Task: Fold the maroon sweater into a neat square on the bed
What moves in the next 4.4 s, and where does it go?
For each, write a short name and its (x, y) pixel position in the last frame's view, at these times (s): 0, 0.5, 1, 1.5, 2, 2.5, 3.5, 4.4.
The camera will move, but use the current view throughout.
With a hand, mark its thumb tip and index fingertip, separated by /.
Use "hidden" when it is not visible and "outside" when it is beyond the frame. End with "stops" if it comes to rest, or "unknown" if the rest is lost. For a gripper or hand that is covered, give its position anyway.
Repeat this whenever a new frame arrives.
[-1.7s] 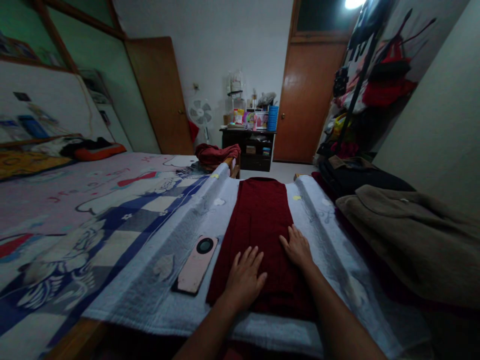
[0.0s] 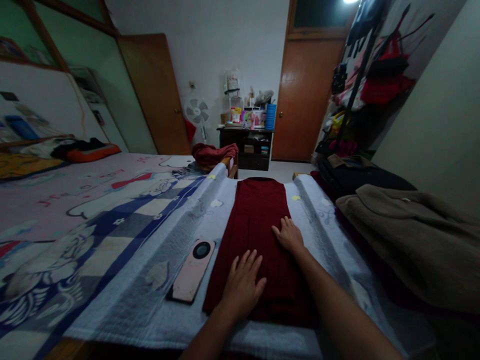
left hand: (263, 279)/(262, 257) (262, 280)/(262, 258) (262, 280)/(262, 258) (263, 279)/(263, 257) (265, 279)/(262, 257) (265, 279)/(262, 258) (264, 279)/(262, 258) (267, 298)/(268, 287)
right hand: (273, 227)/(282, 219) (278, 224)/(284, 211) (272, 218)/(279, 210) (250, 227)/(255, 214) (248, 227)/(252, 216) (257, 244)/(258, 229) (274, 282)/(271, 260) (284, 292)/(279, 292)

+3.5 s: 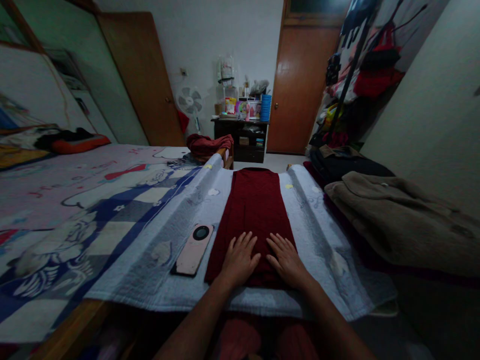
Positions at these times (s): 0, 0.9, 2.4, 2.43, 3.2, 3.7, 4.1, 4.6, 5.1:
left hand: (258, 255)/(257, 238) (261, 269)/(262, 261) (253, 263)/(260, 255) (253, 262)/(259, 254) (252, 270)/(259, 257) (253, 270)/(260, 260) (257, 280)/(259, 258) (252, 269)/(260, 262) (250, 266)/(254, 255)
right hand: (267, 257)/(265, 240) (275, 264)/(271, 264) (275, 269)/(268, 258) (275, 268)/(268, 258) (271, 287)/(265, 255) (266, 276)/(259, 258) (268, 266)/(260, 256) (265, 271)/(260, 258) (260, 265)/(255, 256)

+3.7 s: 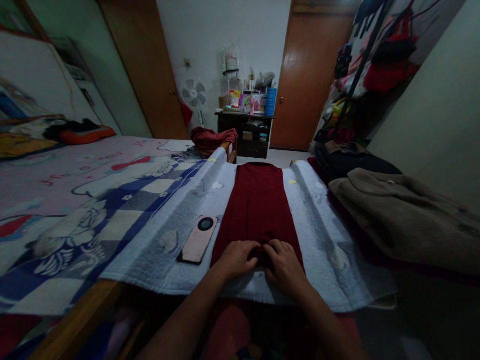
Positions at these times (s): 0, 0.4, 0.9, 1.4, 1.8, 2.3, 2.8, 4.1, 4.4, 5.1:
maroon sweater: (259, 215) (259, 215) (259, 214) (258, 212) (258, 208) (258, 209) (259, 208) (262, 184) (265, 181) (261, 181)
left hand: (256, 261)/(263, 251) (259, 269)/(262, 249) (255, 260)/(262, 253) (253, 256)/(257, 246) (248, 255)/(257, 240) (250, 251)/(256, 244) (259, 249)/(255, 239) unknown
right hand: (269, 266)/(262, 249) (270, 257)/(263, 248) (267, 262)/(263, 249) (263, 256)/(258, 247) (262, 250)/(260, 245) (260, 253)/(257, 243) (257, 250)/(254, 243) (271, 181)/(266, 180) (267, 159)/(264, 159) (262, 157)/(261, 155)

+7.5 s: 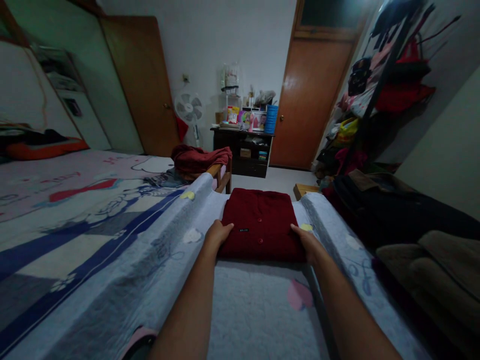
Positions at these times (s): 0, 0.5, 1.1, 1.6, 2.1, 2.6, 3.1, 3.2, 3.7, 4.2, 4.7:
maroon sweater: (260, 225) (266, 229) (278, 326) outside outside outside outside outside outside outside outside
left hand: (233, 225)/(227, 224) (239, 224)/(238, 215) (228, 318)/(227, 277) outside/(199, 353) outside/(198, 335) outside/(214, 323) (258, 327)/(257, 290) (260, 328)/(259, 291) (256, 309)/(261, 286) (253, 280)/(258, 265) (235, 276)/(241, 273)
right hand: (288, 226)/(284, 231) (299, 234)/(295, 223) (335, 329)/(320, 293) outside outside/(349, 344) outside/(329, 329) (274, 312)/(274, 277) (271, 305)/(274, 273) (272, 303)/(274, 275) (273, 304)/(274, 278) (279, 314)/(267, 294)

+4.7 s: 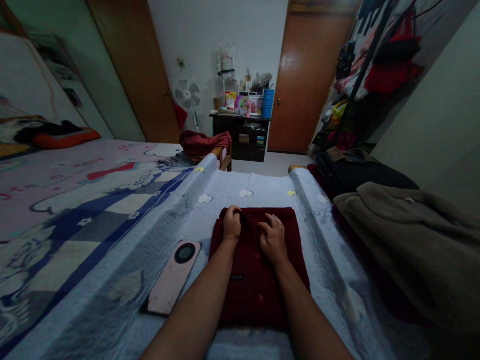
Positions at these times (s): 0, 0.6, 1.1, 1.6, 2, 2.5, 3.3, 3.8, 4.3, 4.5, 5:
left hand: (237, 215)/(241, 213) (247, 219)/(252, 212) (257, 224)/(263, 220) (259, 228)/(261, 219) (262, 235)/(261, 220) (265, 235)/(264, 220) unknown
right hand: (265, 234)/(258, 225) (261, 233)/(256, 227) (268, 231)/(265, 219) (266, 232)/(267, 218) (270, 229)/(274, 216) (274, 223)/(286, 213) (273, 223)/(270, 211) (272, 223)/(281, 211) (272, 234)/(277, 220) (272, 234)/(279, 220) (277, 242)/(285, 227)

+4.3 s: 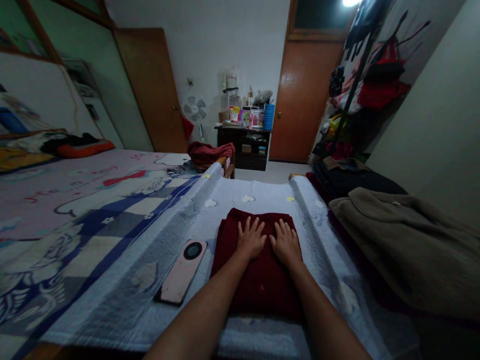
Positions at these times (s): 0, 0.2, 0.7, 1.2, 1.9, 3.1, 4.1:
right hand: (272, 236)/(276, 222) (272, 236)/(278, 223) (276, 243)/(284, 230) (279, 253)/(280, 241) (282, 271)/(283, 256) (267, 262)/(268, 248) (271, 262)/(268, 248)

